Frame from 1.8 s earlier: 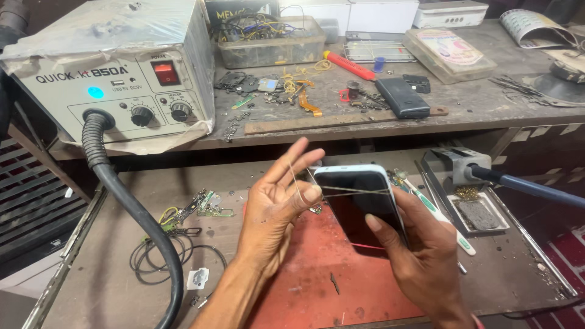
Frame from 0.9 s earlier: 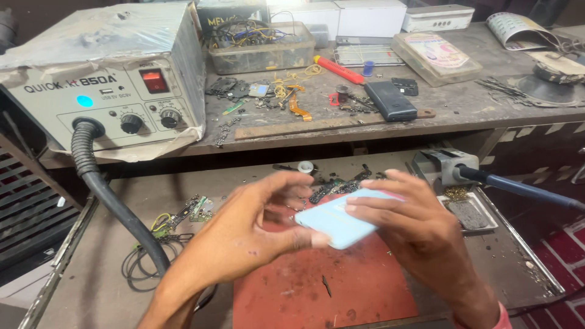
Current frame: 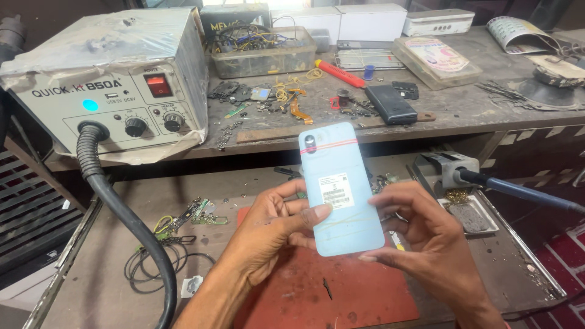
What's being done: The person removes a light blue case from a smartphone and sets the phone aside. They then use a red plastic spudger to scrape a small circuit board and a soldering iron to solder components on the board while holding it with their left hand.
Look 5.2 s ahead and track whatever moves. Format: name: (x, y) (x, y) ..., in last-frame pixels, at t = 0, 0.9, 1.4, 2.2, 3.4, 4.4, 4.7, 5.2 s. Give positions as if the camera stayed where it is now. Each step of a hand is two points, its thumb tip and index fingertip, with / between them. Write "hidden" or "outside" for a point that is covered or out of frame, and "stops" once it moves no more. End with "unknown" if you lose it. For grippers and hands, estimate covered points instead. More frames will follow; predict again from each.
light blue smartphone: (340, 189) (312, 209) (333, 202) (283, 232) (200, 227) (196, 233) stops
beige rubber band: (346, 222) (322, 243) (306, 253) (282, 266) hidden (191, 257) stops
left hand: (326, 210)/(330, 189) (305, 243)/(304, 203) (343, 268)/(326, 202) (274, 223)/(256, 196) (221, 218)/(178, 211) (286, 240)/(272, 211) (346, 314)/(339, 301) (299, 251)/(302, 242)
right hand: (367, 257)/(374, 206) (345, 275)/(350, 223) (331, 239)/(326, 212) (312, 244)/(288, 230) (320, 245)/(309, 218) (334, 248)/(322, 226) (334, 250)/(322, 228) (330, 249)/(318, 233)

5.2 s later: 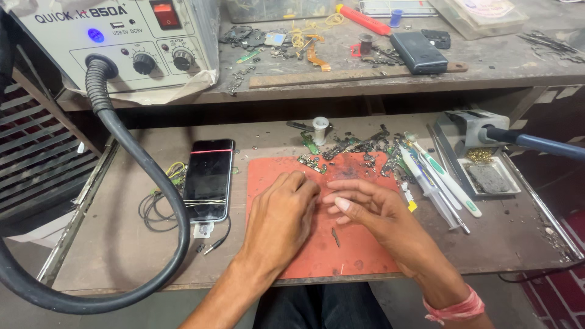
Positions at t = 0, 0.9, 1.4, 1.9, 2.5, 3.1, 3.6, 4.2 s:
blue soldering iron: (539, 143) (539, 143) (539, 143) (539, 143) (555, 149) (568, 143) outside outside
left hand: (310, 203)/(314, 194) (324, 176)/(331, 164) (319, 165)/(317, 151) (342, 170)/(335, 162) (341, 161)/(340, 155) (337, 163)/(340, 157) (339, 161)/(340, 157) (349, 159)/(340, 156)
right hand: (342, 203)/(330, 188) (350, 210)/(340, 195) (452, 187)/(445, 193) (506, 160)/(528, 146) (513, 137)/(516, 128) (536, 128)/(535, 132) outside (564, 146)/(550, 154)

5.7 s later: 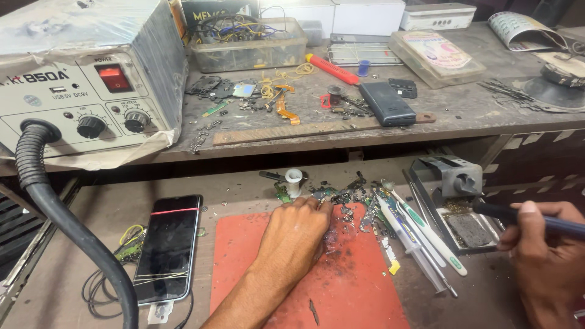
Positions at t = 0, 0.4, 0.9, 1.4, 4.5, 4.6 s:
blue soldering iron: (544, 222) (550, 225) (562, 232) (561, 230) hidden hidden
right hand: (527, 208)/(521, 211) (541, 208)/(528, 212) (545, 209)/(529, 221) outside/(555, 227) unknown

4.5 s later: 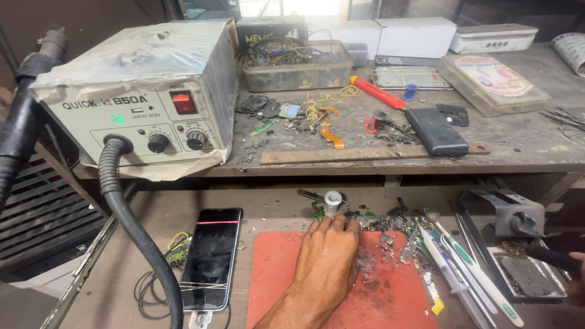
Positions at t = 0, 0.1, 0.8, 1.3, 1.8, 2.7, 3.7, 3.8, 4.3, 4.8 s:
left hand: (348, 261)/(350, 233) (348, 263)/(353, 229) (363, 246)/(356, 236) (367, 241)/(359, 238) (367, 242)/(359, 233) (352, 253)/(360, 235) (367, 228)/(371, 219) (377, 202)/(380, 195) (417, 119)/(432, 114) (422, 89)/(438, 85)

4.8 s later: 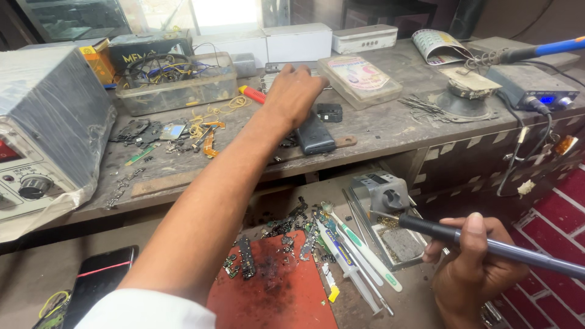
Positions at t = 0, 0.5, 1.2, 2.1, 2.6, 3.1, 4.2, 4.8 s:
blue soldering iron: (484, 244) (484, 246) (477, 254) (465, 258) (465, 257) (480, 255) (502, 245) (446, 208)
red utility knife with yellow cap: (255, 94) (255, 94) (255, 94) (255, 94) (278, 105) (275, 87) (316, 269) (288, 270)
left hand: (305, 94)/(319, 88) (306, 93)/(312, 98) (289, 68)/(297, 68) (238, 97)/(255, 93) (271, 102)/(278, 103) (265, 81)/(276, 85) (304, 300)/(329, 274) (274, 295)/(301, 271)
right hand: (475, 216)/(447, 229) (473, 218)/(446, 230) (457, 225)/(437, 239) (442, 229)/(427, 240) (437, 227)/(423, 235) (461, 223)/(446, 233) (486, 222)/(482, 225) (427, 195)/(433, 200)

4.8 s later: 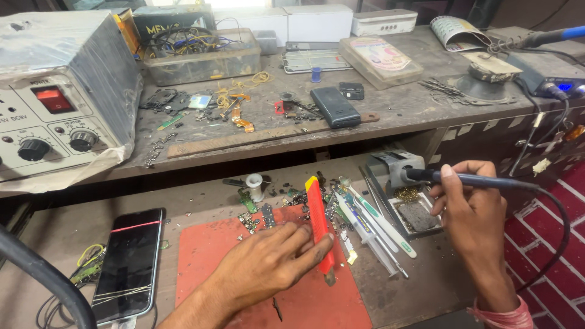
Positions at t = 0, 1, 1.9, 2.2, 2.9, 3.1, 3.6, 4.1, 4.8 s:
red utility knife with yellow cap: (320, 228) (350, 228) (402, 225) stops
small dark circuit board: (328, 215) (328, 215) (325, 216) (321, 214) (316, 217) (311, 219) (299, 239) (293, 250) (293, 250)
tiny circuit board fragment: hidden hidden hidden hidden hidden hidden hidden (259, 235) (270, 239)
left hand: (298, 258)/(325, 236) (303, 250)/(312, 230) (328, 225)/(312, 215) (325, 222)/(310, 212) (316, 221)/(313, 213) (309, 218)/(307, 220) (278, 235)/(275, 243) (248, 255)/(268, 227) (258, 254)/(271, 236)
right hand: (446, 169)/(450, 174) (352, 222)/(344, 234) (390, 230)/(395, 232) (389, 229)/(393, 231) (389, 230)/(389, 232) stops

